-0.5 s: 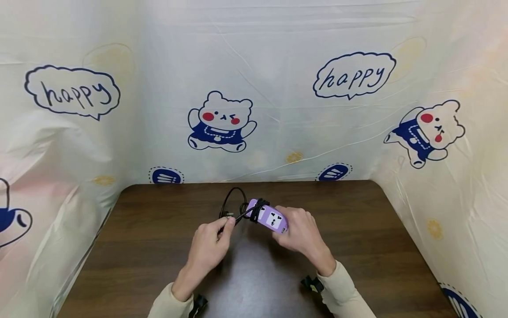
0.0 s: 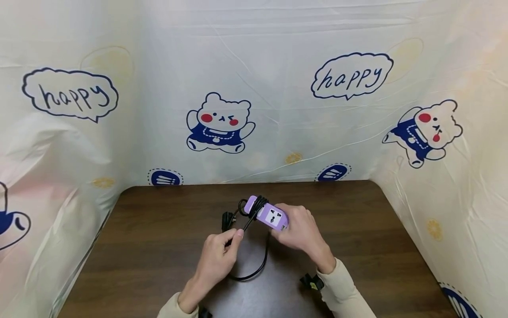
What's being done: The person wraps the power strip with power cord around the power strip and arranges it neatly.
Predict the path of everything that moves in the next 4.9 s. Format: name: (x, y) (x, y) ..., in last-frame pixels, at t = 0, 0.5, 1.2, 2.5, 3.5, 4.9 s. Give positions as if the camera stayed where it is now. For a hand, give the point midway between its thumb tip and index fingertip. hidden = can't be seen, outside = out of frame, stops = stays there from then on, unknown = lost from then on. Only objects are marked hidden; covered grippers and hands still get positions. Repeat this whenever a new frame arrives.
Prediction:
purple power strip with black cord: (268, 215) (269, 214) (273, 210) (268, 228) (270, 224) (259, 244)
left hand: (228, 242) (233, 248) (235, 253) (237, 241) (231, 236) (242, 220)
right hand: (265, 220) (265, 224) (266, 223) (263, 238) (265, 236) (254, 255)

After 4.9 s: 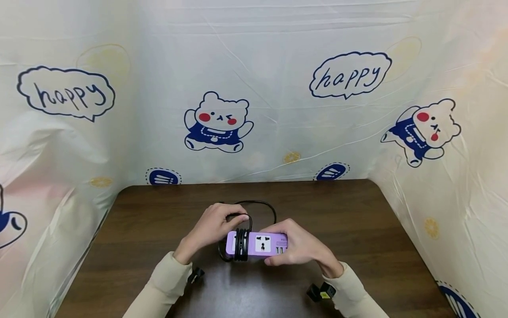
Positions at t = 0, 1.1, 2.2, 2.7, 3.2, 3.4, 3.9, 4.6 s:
purple power strip with black cord: (257, 244) (253, 238) (259, 221) (265, 216) stops
left hand: (240, 220) (239, 229) (228, 237) (223, 243) (226, 250) (226, 249) (229, 246) (225, 249)
right hand: (252, 255) (251, 246) (254, 228) (260, 225) stops

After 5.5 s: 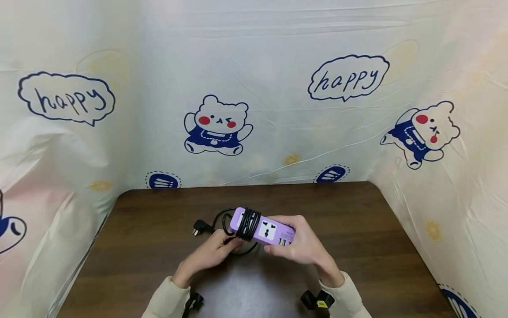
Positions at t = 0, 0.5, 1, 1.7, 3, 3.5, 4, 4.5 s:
purple power strip with black cord: (262, 228) (254, 238) (260, 234) (254, 237) (247, 251) (248, 251) (248, 244) (249, 240)
left hand: (235, 244) (222, 245) (222, 240) (230, 233) (235, 223) (242, 223) (240, 224) (235, 222)
right hand: (256, 236) (249, 247) (254, 243) (248, 246) (243, 257) (244, 257) (245, 250) (247, 247)

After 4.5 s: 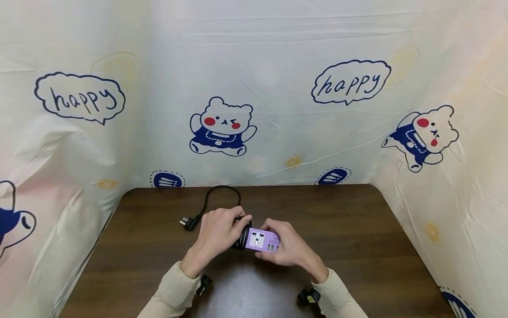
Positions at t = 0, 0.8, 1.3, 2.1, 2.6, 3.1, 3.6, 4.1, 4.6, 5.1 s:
purple power strip with black cord: (252, 238) (257, 232) (260, 225) (272, 213) (273, 214) (277, 208) (271, 214) (267, 224) (273, 220) (275, 219)
left hand: (239, 220) (245, 229) (244, 239) (244, 247) (241, 250) (235, 250) (236, 248) (239, 243) (229, 240) (237, 238)
right hand: (250, 245) (254, 238) (258, 232) (267, 221) (269, 221) (273, 216) (267, 223) (263, 232) (270, 228) (272, 227)

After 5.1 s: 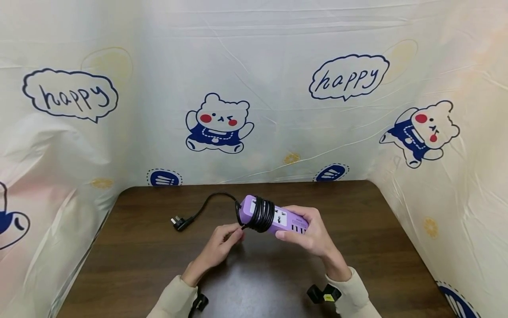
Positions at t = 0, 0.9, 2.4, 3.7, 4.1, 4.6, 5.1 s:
purple power strip with black cord: (273, 217) (268, 226) (250, 251) (249, 245) (250, 237) (254, 228) (258, 220)
left hand: (234, 237) (230, 227) (236, 207) (239, 216) (240, 219) (242, 222) (242, 226)
right hand: (270, 226) (265, 234) (246, 259) (245, 252) (246, 245) (250, 236) (252, 229)

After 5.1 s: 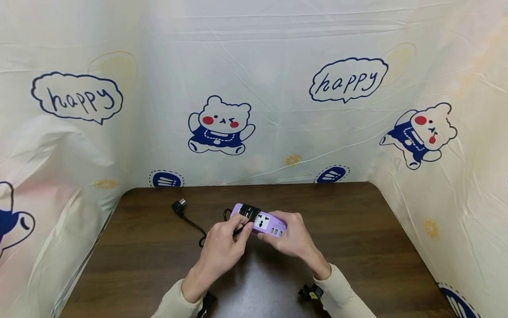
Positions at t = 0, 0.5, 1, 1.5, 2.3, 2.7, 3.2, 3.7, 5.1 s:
purple power strip with black cord: (259, 220) (266, 213) (272, 208) (272, 210) (273, 213) (268, 219) (266, 223) (269, 222) (260, 235)
left hand: (243, 226) (240, 241) (240, 254) (239, 257) (234, 253) (239, 246) (236, 239) (230, 233) (230, 213)
right hand: (253, 229) (260, 221) (266, 216) (266, 218) (269, 222) (263, 226) (261, 231) (264, 230) (255, 241)

